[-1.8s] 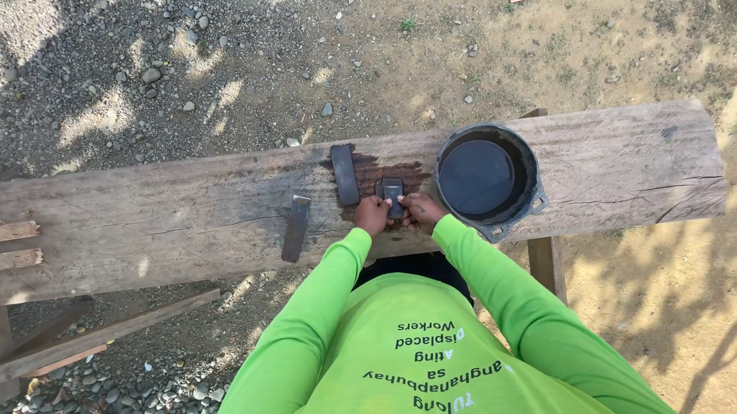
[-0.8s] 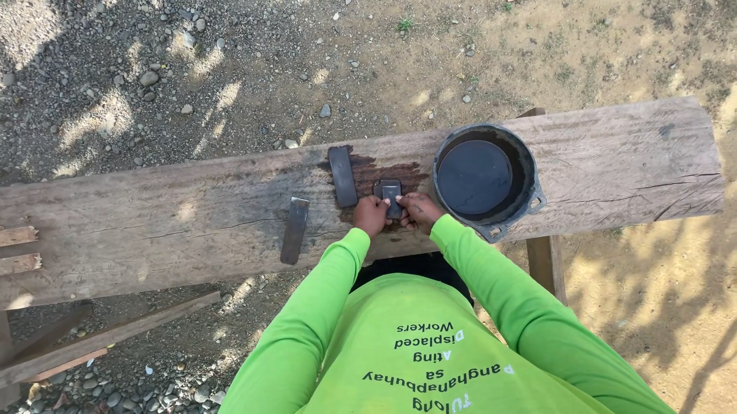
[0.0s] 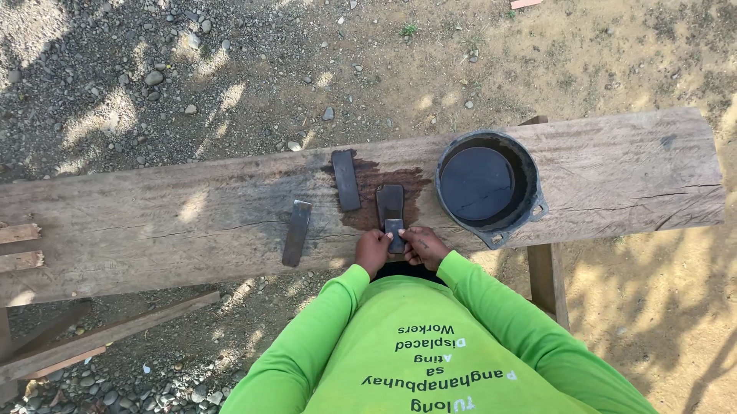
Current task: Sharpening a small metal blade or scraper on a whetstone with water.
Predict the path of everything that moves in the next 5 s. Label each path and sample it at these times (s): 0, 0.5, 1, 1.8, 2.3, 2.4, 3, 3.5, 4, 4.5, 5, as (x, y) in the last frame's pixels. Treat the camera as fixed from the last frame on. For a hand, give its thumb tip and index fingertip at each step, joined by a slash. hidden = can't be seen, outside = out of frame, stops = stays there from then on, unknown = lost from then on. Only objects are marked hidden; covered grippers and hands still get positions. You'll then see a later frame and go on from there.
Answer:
small flat metal blade: (395, 236) (395, 236) (395, 230) (394, 209) (395, 208) (395, 223) (395, 230) (394, 225) (394, 222) (393, 211) (401, 192)
left hand: (393, 231)/(391, 241) (393, 230)/(390, 239) (392, 227)/(390, 236) (391, 208)/(389, 218) (392, 206)/(389, 215) (393, 220)/(389, 229) (393, 229)/(391, 240) (392, 225)/(390, 235) (391, 221)/(389, 230) (391, 209)/(388, 218) (400, 215)/(393, 202)
right hand: (401, 227)/(405, 237) (401, 226)/(405, 237) (400, 222)/(404, 234) (399, 207)/(403, 216) (400, 204)/(403, 213) (401, 219)/(404, 229) (401, 224)/(405, 235) (400, 219)/(403, 229) (400, 217)/(403, 227) (399, 206)/(403, 216) (399, 203)/(386, 195)

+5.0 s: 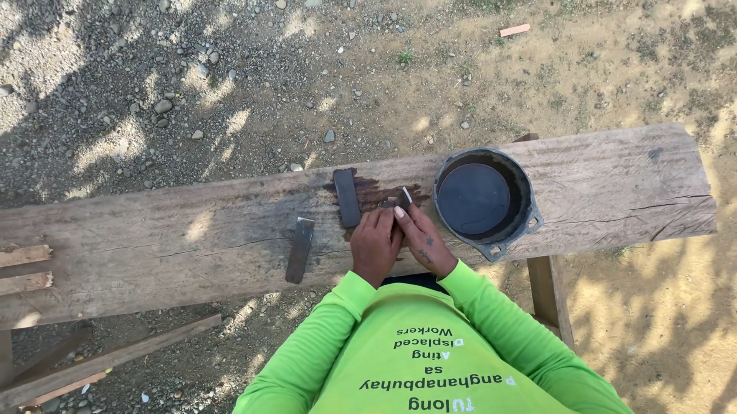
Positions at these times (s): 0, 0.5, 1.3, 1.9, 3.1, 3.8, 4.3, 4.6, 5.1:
small flat metal blade: (402, 202) (432, 225) (438, 250) (424, 256) (425, 270) (433, 287) stops
left hand: (401, 225)/(394, 213) (424, 255)/(418, 233) (445, 313)/(422, 261) (460, 329)/(453, 257) (407, 263)/(418, 227) (409, 314)/(454, 252) (404, 318)/(452, 254) (407, 319)/(453, 258) (410, 319)/(452, 263)
right hand: (400, 213)/(387, 206) (429, 230)/(409, 212) (429, 260)/(410, 246) (421, 268)/(403, 250) (416, 284)/(402, 279) (428, 302)/(409, 304) (426, 302)/(407, 304) (425, 304)/(402, 305) (422, 305)/(398, 309)

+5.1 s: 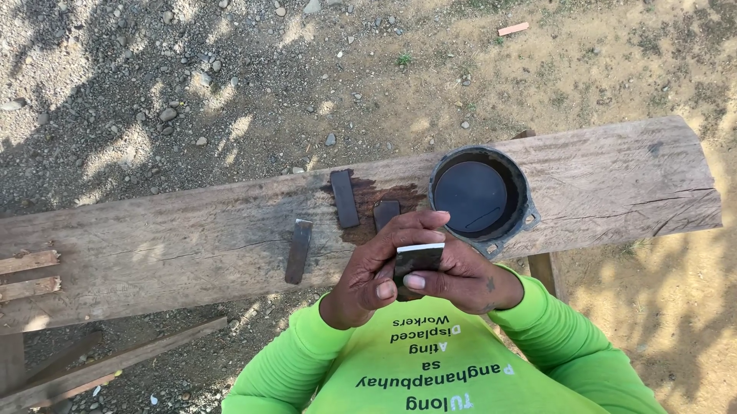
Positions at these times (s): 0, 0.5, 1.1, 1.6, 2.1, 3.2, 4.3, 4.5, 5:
small flat metal blade: (416, 265) (415, 264) (415, 267) (411, 270) (412, 269) (423, 278) (411, 270) (414, 268) (422, 266)
left hand: (392, 289)/(437, 239) (392, 290)/(437, 239) (417, 296)/(425, 231) (446, 293)/(420, 211) (431, 288)/(408, 204) (365, 232)/(379, 226) (434, 281)/(424, 259) (427, 277)/(415, 253) (384, 248)/(378, 236)
right hand: (410, 282)/(387, 287) (409, 283)/(388, 287) (408, 281)/(386, 270) (412, 285)/(387, 249) (406, 284)/(386, 250) (405, 274)/(392, 243) (410, 282)/(394, 261) (408, 283)/(386, 261) (411, 277)/(394, 262)

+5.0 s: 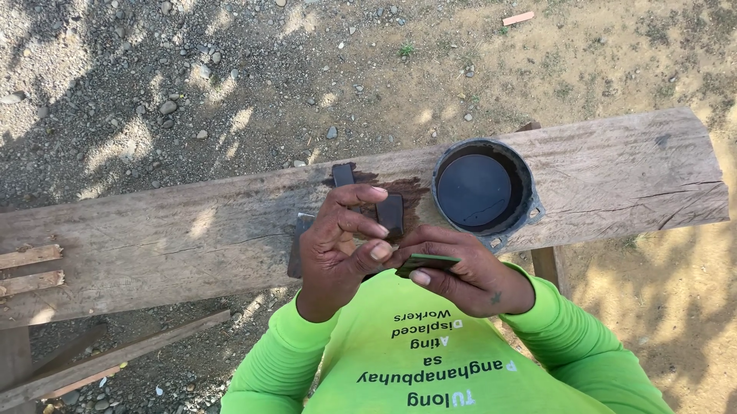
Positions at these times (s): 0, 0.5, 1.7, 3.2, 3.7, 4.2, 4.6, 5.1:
left hand: (385, 248)/(379, 235) (421, 281)/(423, 227) (425, 300)/(435, 250) (425, 272)/(430, 236) (405, 247)/(420, 240) (407, 246)/(419, 241) (430, 269)/(427, 228) (443, 276)/(434, 226)
right hand: (413, 277)/(395, 262) (420, 281)/(403, 279) (428, 289)/(409, 290) (418, 273)/(402, 263) (407, 262)/(400, 239) (405, 261)/(396, 236) (412, 262)/(405, 239) (409, 268)/(409, 243)

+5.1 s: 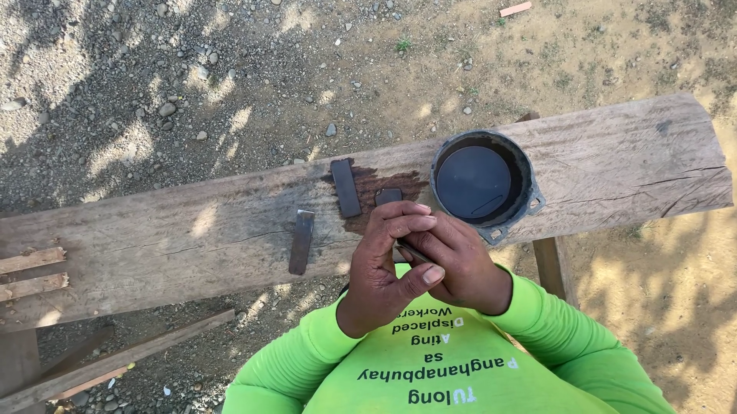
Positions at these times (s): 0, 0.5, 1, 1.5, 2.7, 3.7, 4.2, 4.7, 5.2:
small flat metal blade: (415, 252) (420, 268) (420, 274) (419, 265) (411, 257) (405, 251) (388, 234) (345, 248) (339, 253)
short dark rounded whetstone: (389, 197) (389, 197) (389, 197) (389, 197) (389, 197) (389, 197) (389, 197) (375, 214) (387, 167)
left hand: (438, 272)/(428, 222) (437, 298)/(431, 237) (428, 295)/(429, 239) (421, 282)/(422, 229) (425, 274)/(446, 236) (332, 215)/(328, 196) (400, 262)/(387, 234) (356, 257)/(345, 247) (352, 261)/(337, 250)
right hand: (406, 265)/(405, 240) (410, 268)/(405, 242) (408, 272)/(405, 242) (409, 265)/(405, 238) (413, 279)/(389, 260) (398, 266)/(389, 267) (385, 235)/(375, 234) (388, 248)/(379, 190) (384, 197)/(372, 157)

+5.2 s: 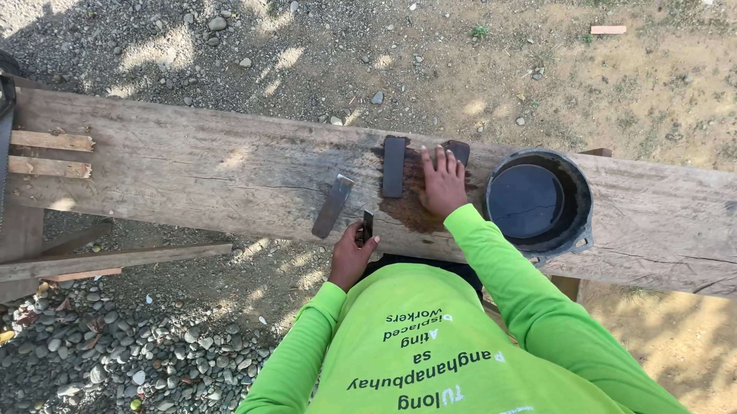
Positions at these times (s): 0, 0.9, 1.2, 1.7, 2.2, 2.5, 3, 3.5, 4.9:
small flat metal blade: (366, 228) (381, 213) (425, 221) (522, 204) (503, 191) (503, 187) (448, 197) (422, 217) (426, 219)
short dark rounded whetstone: (454, 159) (473, 160) stops
long grey rectangular whetstone: (394, 167) (397, 171) (422, 183) (460, 176) stops
left hand: (378, 239)/(364, 224) (375, 224)/(390, 210) (410, 229)/(437, 219) (513, 215)/(518, 195) (489, 186)/(497, 178) (487, 196)/(497, 174) (454, 206)/(446, 194) (424, 220)/(425, 221) (423, 236)/(419, 213)
right hand: (426, 187)/(429, 142) (388, 203)/(412, 162) (409, 239)/(415, 219) (470, 275)/(478, 264) (485, 275)/(491, 263) (478, 276)/(486, 263) (458, 275)/(462, 260) (446, 267)/(451, 251) (428, 241)/(430, 213)

